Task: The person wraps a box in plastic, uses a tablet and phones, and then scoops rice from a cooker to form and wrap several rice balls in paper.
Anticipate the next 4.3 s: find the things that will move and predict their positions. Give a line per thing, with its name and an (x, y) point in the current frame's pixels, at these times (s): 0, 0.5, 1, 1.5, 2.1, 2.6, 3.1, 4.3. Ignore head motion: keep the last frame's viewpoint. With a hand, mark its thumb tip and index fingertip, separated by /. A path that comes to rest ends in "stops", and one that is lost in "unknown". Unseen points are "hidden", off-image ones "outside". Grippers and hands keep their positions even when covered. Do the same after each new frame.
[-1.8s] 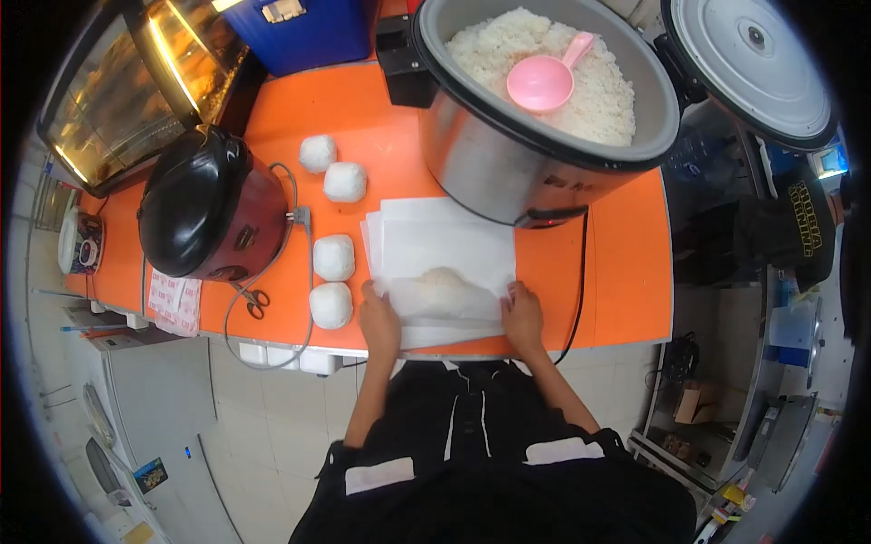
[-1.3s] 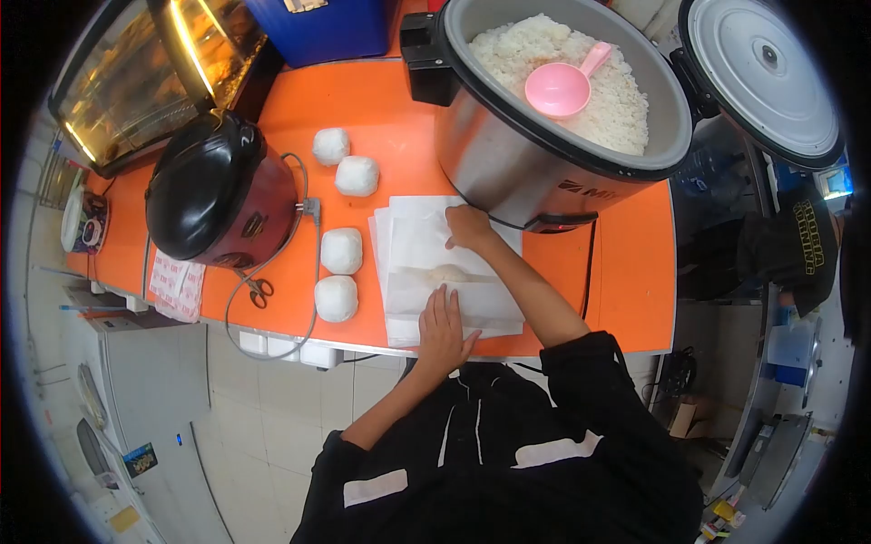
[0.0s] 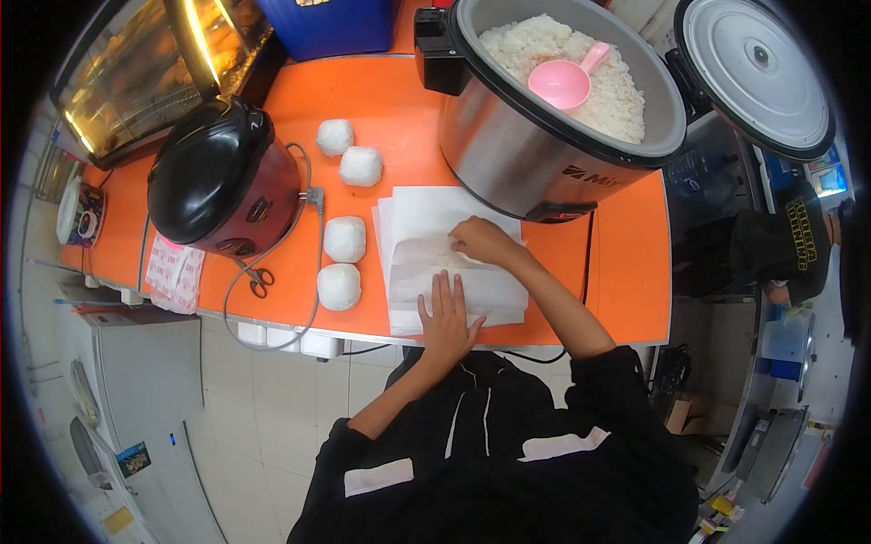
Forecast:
paper-wrapped rice ball: (448, 264) (453, 290) (445, 290) (451, 277) (452, 278) (450, 259) (366, 221) (402, 137)
left hand: (480, 317)/(455, 278) (450, 323)/(441, 299) (418, 300)/(425, 280) (431, 277)/(433, 264) (429, 275)/(439, 247) (452, 289)/(436, 253) (374, 215)/(379, 204) (348, 144)/(347, 135)
right hand: (455, 251)/(449, 239) (440, 317)/(449, 283) (459, 322)/(480, 298) (488, 281)/(492, 278) (481, 287)/(484, 269) (455, 258)/(472, 235) (411, 221)/(407, 190) (594, 77)/(587, 69)

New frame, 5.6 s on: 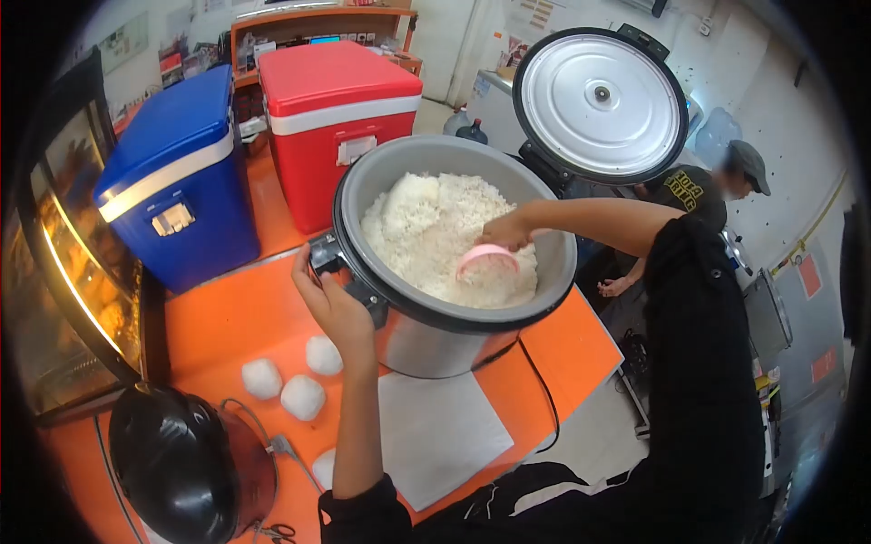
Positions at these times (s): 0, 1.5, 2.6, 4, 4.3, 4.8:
pink plastic rice scoop: (487, 264) (451, 301) (497, 379) (496, 228) (472, 265) (472, 265)
left hand: (324, 274)/(309, 245) (327, 271)/(320, 245) (450, 472)/(407, 455) (432, 499)/(430, 487) (432, 490)/(431, 483) (437, 480)/(400, 455)
right hand: (488, 254)/(491, 259) (465, 255)/(475, 270) (505, 382)/(503, 400) (543, 239)/(530, 214) (502, 444)/(498, 431) (477, 478)/(469, 476)

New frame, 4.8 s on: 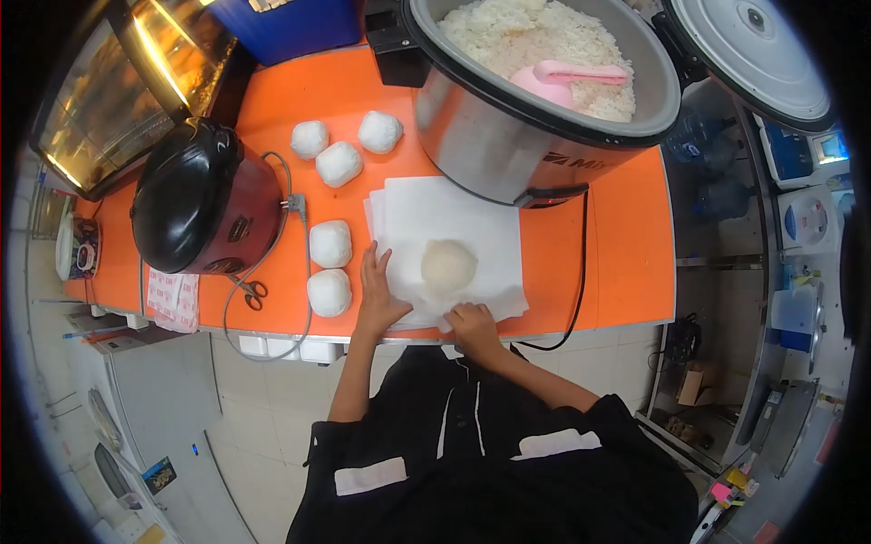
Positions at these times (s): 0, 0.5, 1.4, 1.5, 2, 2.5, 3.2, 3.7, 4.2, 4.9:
left hand: (416, 300)/(390, 248) (397, 298)/(398, 297) (491, 312)/(455, 272) (492, 310)/(453, 272) (483, 306)/(450, 269) (469, 313)/(451, 280) (409, 289)/(417, 280) (425, 260)/(439, 236) (427, 284)/(423, 254) (458, 277)/(431, 242)
right hand: (456, 324)/(449, 317) (510, 290)/(510, 290) (446, 231)/(448, 208) (439, 230)/(447, 212) (438, 232)/(436, 218) (449, 286)/(445, 270) (472, 299)/(479, 280) (474, 259)/(476, 248) (470, 287)/(471, 258) (448, 279)/(461, 240)

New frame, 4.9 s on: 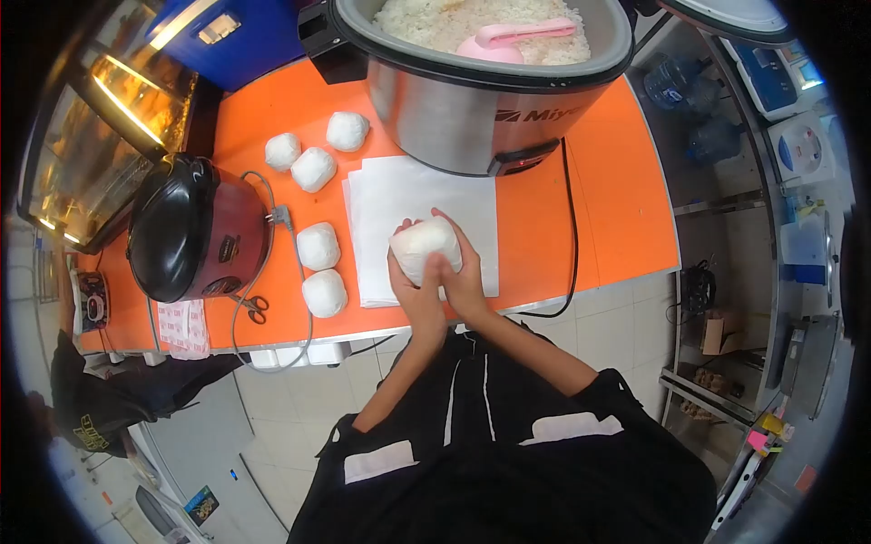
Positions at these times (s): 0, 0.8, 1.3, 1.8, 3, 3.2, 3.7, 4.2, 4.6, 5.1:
pink plastic rice scoop: (497, 44) (497, 44) (485, 49) (559, 24) (499, 46) (483, 23) (472, 65) (454, 52) (429, 48) (469, 49)
paper-wrapped rice ball: (426, 249) (555, 222) stops
left hand: (430, 252)/(402, 224) (428, 295)/(421, 261) (345, 163)/(341, 141) (303, 7)/outside (296, 16)/outside (296, 17)/outside (297, 19)/outside (298, 18)/outside (298, 17)/outside (285, 23)/(283, 7)
right hand: (423, 257)/(432, 217) (596, 181)/(609, 173) (503, 43)/(495, 28) (556, 4)/(564, 9) (497, 25)/(528, 33) outside/(506, 15) (491, 45)/(477, 51) outside/(469, 26) (431, 5)/(461, 34) (466, 14)/(500, 19)

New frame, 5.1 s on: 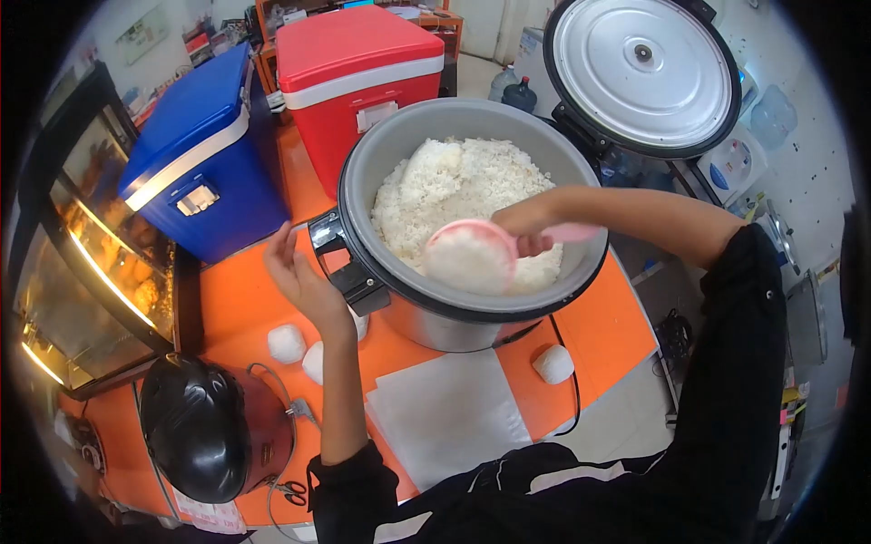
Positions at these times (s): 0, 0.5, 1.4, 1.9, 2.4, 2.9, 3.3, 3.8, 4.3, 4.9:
pink plastic rice scoop: (474, 253) (511, 377) (445, 406) (511, 206) (487, 240) stops
paper-wrapped rice ball: hidden hidden hidden (448, 417) (449, 419) (462, 435) (461, 432) (453, 424) stops
left hand: (304, 248)/(296, 224) (458, 453)/(431, 433) (473, 461)/(413, 435) (441, 484)/(438, 470) (444, 480)/(431, 472) (425, 471)/(420, 451) (419, 469)/(423, 474) (491, 456)/(472, 440) (501, 445)/(468, 434) (505, 442)/(468, 432)
right hand: (481, 233)/(513, 240) (521, 390)/(527, 415) (457, 436)/(464, 411) (551, 203)/(546, 186) (477, 451)/(469, 441) (502, 471)/(490, 470) (515, 413)/(512, 414) (452, 398)/(448, 380) (440, 391)/(423, 367) (457, 420)/(449, 412)

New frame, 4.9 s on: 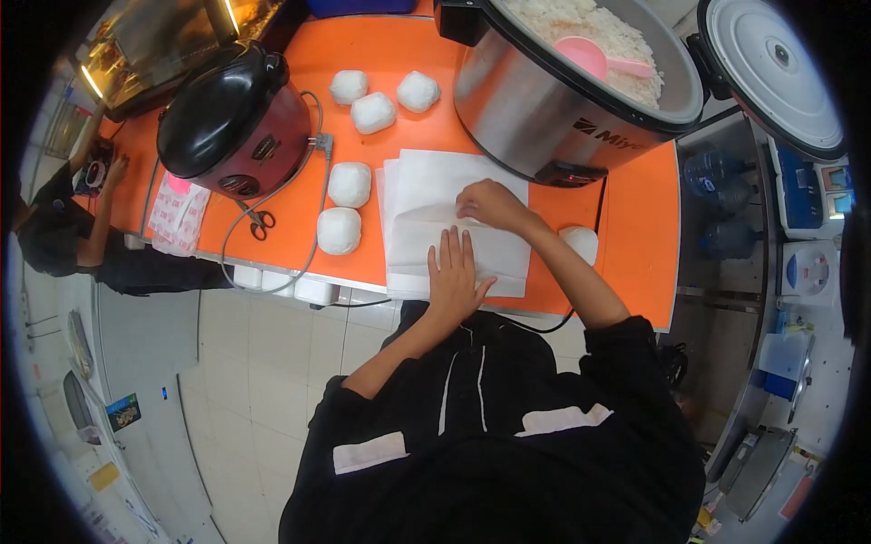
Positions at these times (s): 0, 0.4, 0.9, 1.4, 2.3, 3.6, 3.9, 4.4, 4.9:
paper-wrapped rice ball: (456, 228) (457, 245) (457, 253) (461, 246) (466, 231) (466, 220) (539, 265) (585, 266) (604, 229)
left hand: (492, 275)/(464, 234) (472, 285)/(458, 252) (437, 276)/(434, 238) (428, 250)/(431, 244) (438, 227)/(454, 201) (496, 227)/(450, 177) (553, 272)/(508, 208) (440, 255)/(440, 215) (440, 147)/(439, 122)
right hand: (462, 219)/(459, 208) (460, 259)/(459, 246) (460, 299)/(484, 265) (488, 269)/(486, 261) (490, 243)/(489, 234) (501, 226)/(488, 194) (557, 266)/(551, 250) (587, 276)/(601, 258) (613, 47)/(603, 40)

